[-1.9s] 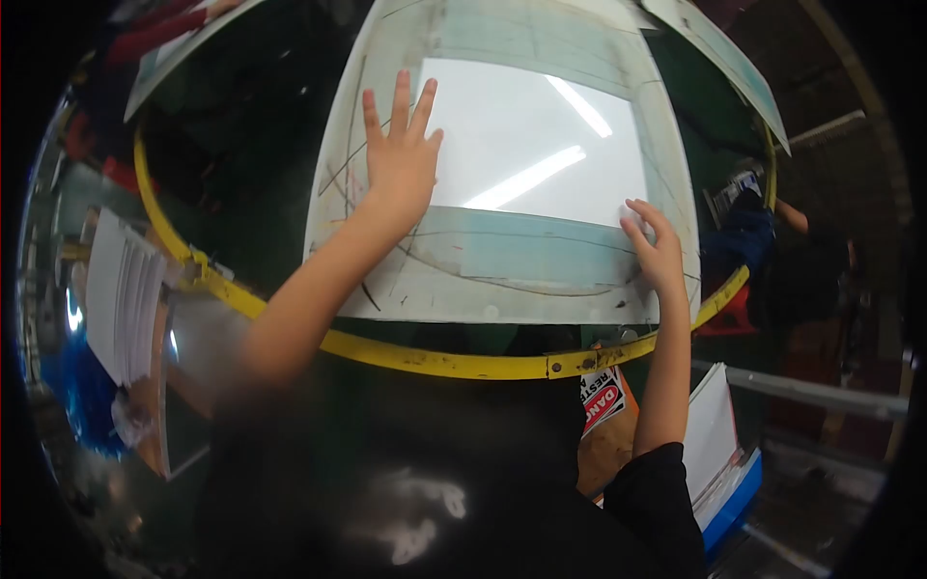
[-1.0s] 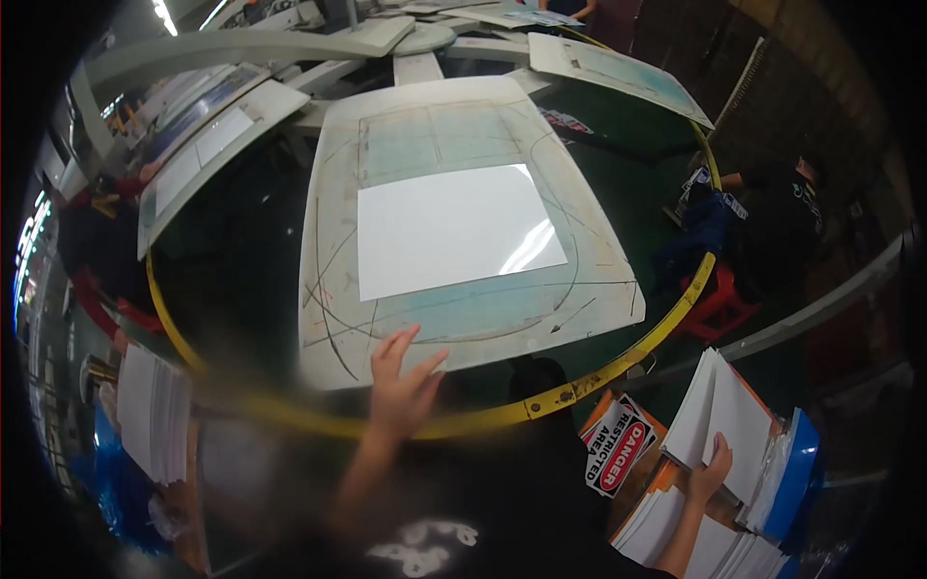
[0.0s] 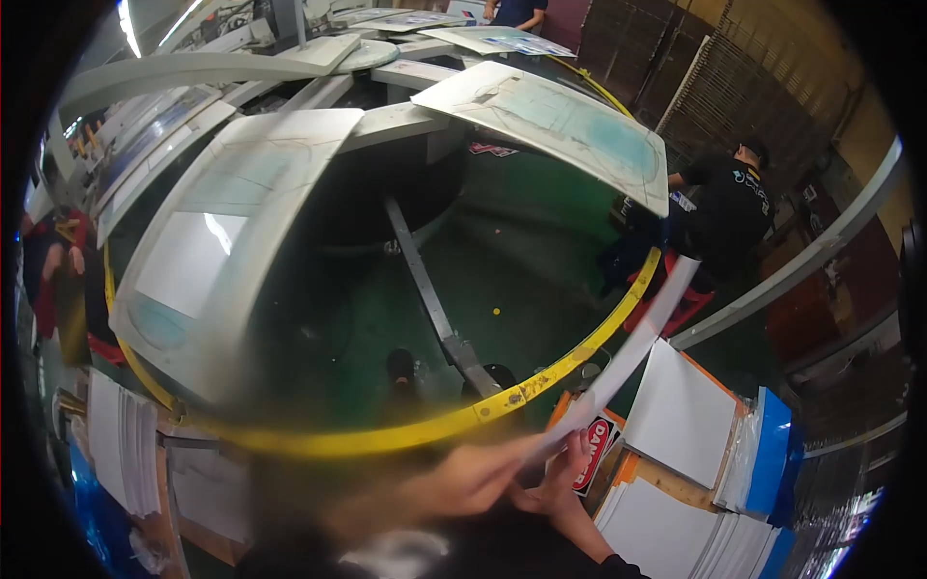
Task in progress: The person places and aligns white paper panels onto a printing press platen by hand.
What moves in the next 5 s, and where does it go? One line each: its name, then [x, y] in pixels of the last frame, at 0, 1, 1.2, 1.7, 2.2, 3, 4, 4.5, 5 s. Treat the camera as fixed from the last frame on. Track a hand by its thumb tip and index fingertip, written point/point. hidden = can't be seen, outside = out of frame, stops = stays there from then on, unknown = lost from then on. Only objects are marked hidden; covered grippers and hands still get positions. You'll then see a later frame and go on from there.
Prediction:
white glossy paper panel: [630, 355] [397, 251] [369, 235] [365, 239] [366, 242] [361, 241] [393, 243] stops
white glossy paper panel: hidden hidden hidden hidden hidden hidden [677, 403] [721, 406] [747, 363]
left hand: [510, 476]/[538, 443] [336, 332]/[314, 290] [312, 305]/[291, 269] [314, 305]/[293, 274] [315, 304]/[295, 277] [315, 305]/[296, 279] [377, 395]/[392, 395] [432, 423]/[446, 426] [619, 516]/[645, 437]
right hand: [516, 465]/[581, 443] [527, 262]/[543, 245] [476, 248]/[500, 225] [460, 254]/[488, 224] [460, 255]/[488, 226] [463, 254]/[476, 221] [621, 455]/[637, 400] [704, 455]/[715, 429] [651, 497]/[673, 484]

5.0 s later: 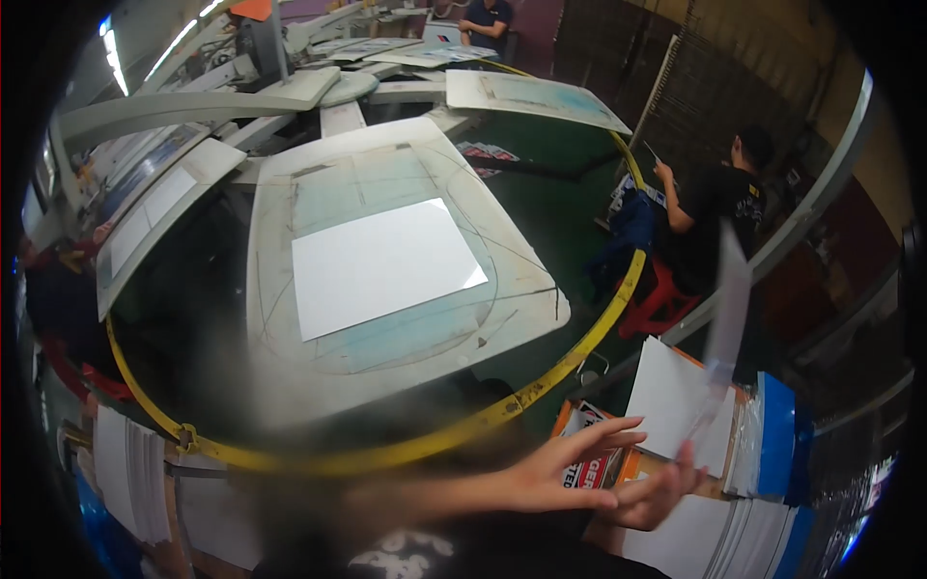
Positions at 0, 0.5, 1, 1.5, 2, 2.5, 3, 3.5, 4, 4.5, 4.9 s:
white glossy paper panel: [721, 340] [565, 314] [494, 344] [463, 329] [386, 274] [373, 258] [370, 266] [370, 265] [383, 264] [370, 268] [375, 270]
left hand: [614, 495]/[632, 420] [527, 419]/[531, 391] [413, 436]/[425, 411] [372, 403]/[361, 358] [321, 359]/[303, 316] [317, 337]/[297, 299] stops
right hand: [645, 477]/[665, 462] [560, 442]/[621, 385] [620, 378]/[645, 360] [579, 364]/[604, 357] [468, 300]/[502, 267] [439, 277]/[476, 246] [436, 280]/[475, 250] [436, 281]/[473, 250] [436, 281]/[474, 249] [438, 282]/[456, 253] [534, 358]/[530, 315]

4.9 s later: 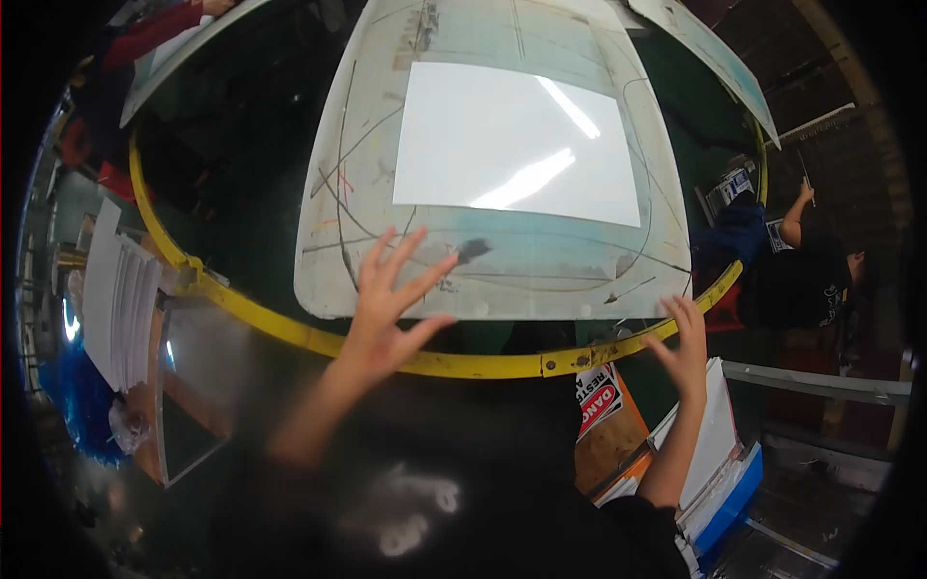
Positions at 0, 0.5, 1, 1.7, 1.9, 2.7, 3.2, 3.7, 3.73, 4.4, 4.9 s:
white glossy paper panel: hidden [697, 439] [718, 455] [751, 394] [699, 415] [592, 231] [523, 142] [503, 133] [502, 134] [494, 133] [490, 136]
left hand: [443, 317]/[452, 259] [549, 434]/[576, 358] [583, 436]/[614, 390] [652, 525]/[692, 418] [622, 467]/[647, 368] [492, 299]/[499, 214] [418, 215]/[414, 143] [416, 202]/[406, 132] [415, 202]/[406, 132] [412, 201]/[398, 130] [412, 199]/[397, 134]
right hand: [648, 344]/[670, 299] [652, 457]/[678, 421] [702, 475]/[716, 464] [642, 463]/[675, 474] [599, 450]/[670, 435] [682, 322]/[709, 297] [637, 234]/[663, 203] [612, 202]/[648, 180] [611, 203]/[647, 180] [604, 199]/[642, 175] [600, 201]/[640, 177]

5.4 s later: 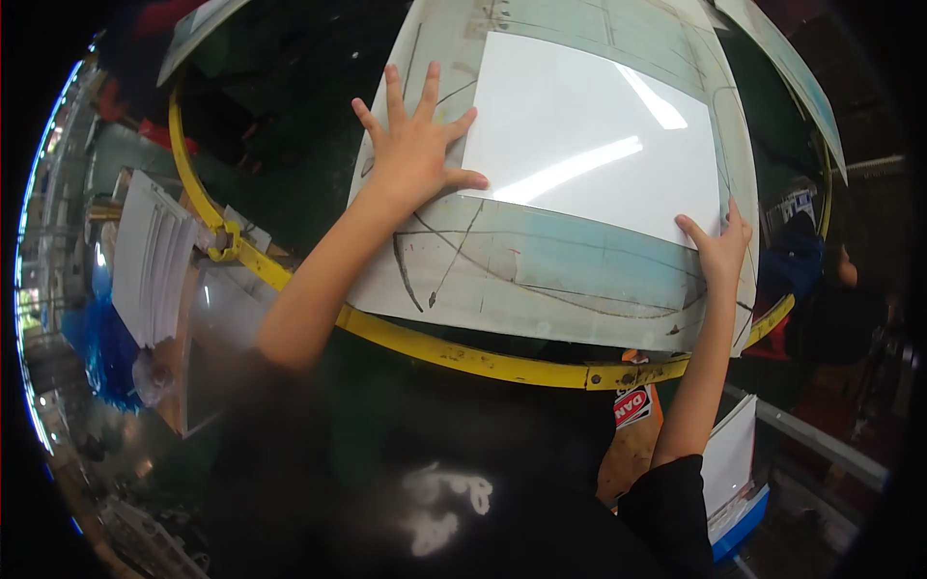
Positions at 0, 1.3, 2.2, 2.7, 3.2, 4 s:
white glossy paper panel: [594, 138] [713, 231] stops
white glossy paper panel: hidden [731, 489] [756, 528] [791, 539] [730, 436] [613, 146]
left hand: [480, 187]/[471, 116] [592, 438]/[616, 406] [620, 510]/[646, 485] [652, 572]/[699, 558] [596, 488]/[640, 407] [490, 187]/[478, 104]
right hand: [680, 218]/[731, 201] [667, 495]/[713, 466] [716, 539]/[736, 532] [644, 535]/[667, 534] [718, 490]/[764, 457] [705, 230]/[753, 222]

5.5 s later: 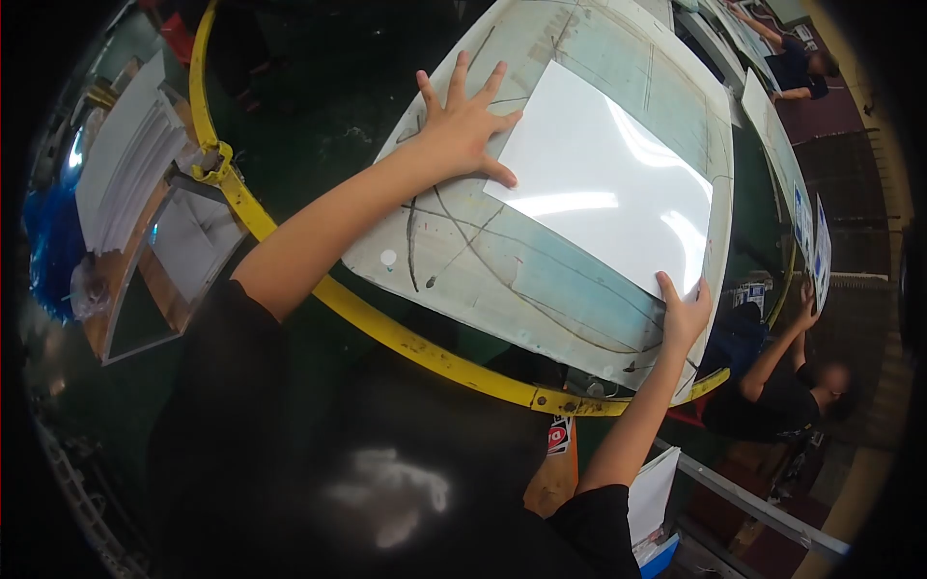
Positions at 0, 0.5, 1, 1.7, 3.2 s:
white glossy paper panel: hidden hidden hidden [647, 508] [735, 510]
left hand: [506, 191]/[515, 119] [507, 186]/[516, 122] [507, 182]/[530, 121] [559, 437]/[582, 424] [600, 571]/[609, 551]
right hand: [660, 275]/[700, 277] [659, 274]/[698, 279] [667, 290]/[677, 277] [587, 521]/[633, 499] [597, 555]/[627, 559]

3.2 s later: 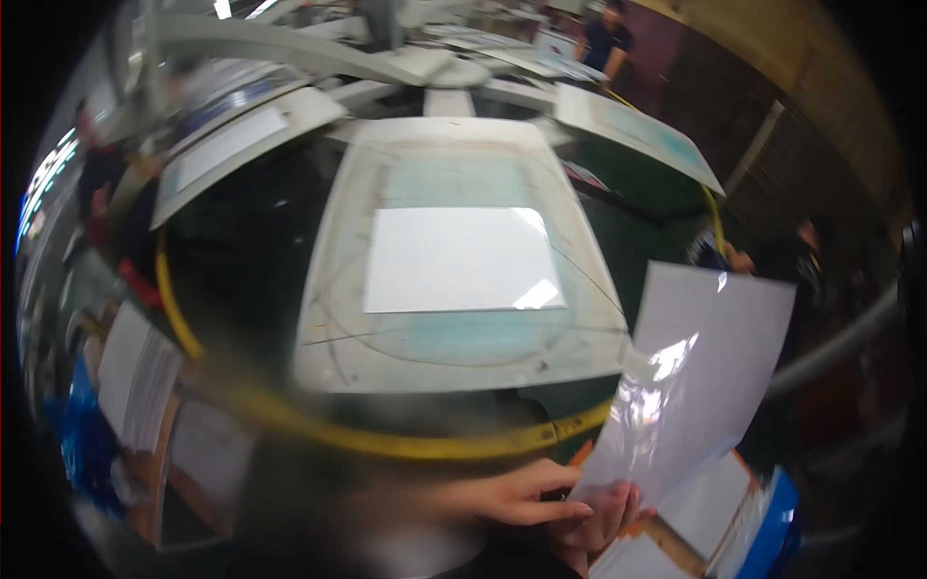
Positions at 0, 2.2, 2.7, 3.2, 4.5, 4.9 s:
white glossy paper panel: [692, 384] [479, 487] [520, 415] [470, 454] [510, 365] [511, 365]
left hand: [577, 519]/[585, 501] [382, 444]/[422, 421] [357, 421]/[404, 383] [352, 418]/[389, 366] [361, 389]/[392, 396] [373, 391]/[397, 406]
right hand: [582, 513]/[612, 499] [651, 447]/[632, 431] [684, 426]/[672, 381] [667, 400]/[642, 390] [685, 434]/[654, 402] [684, 436]/[652, 405]

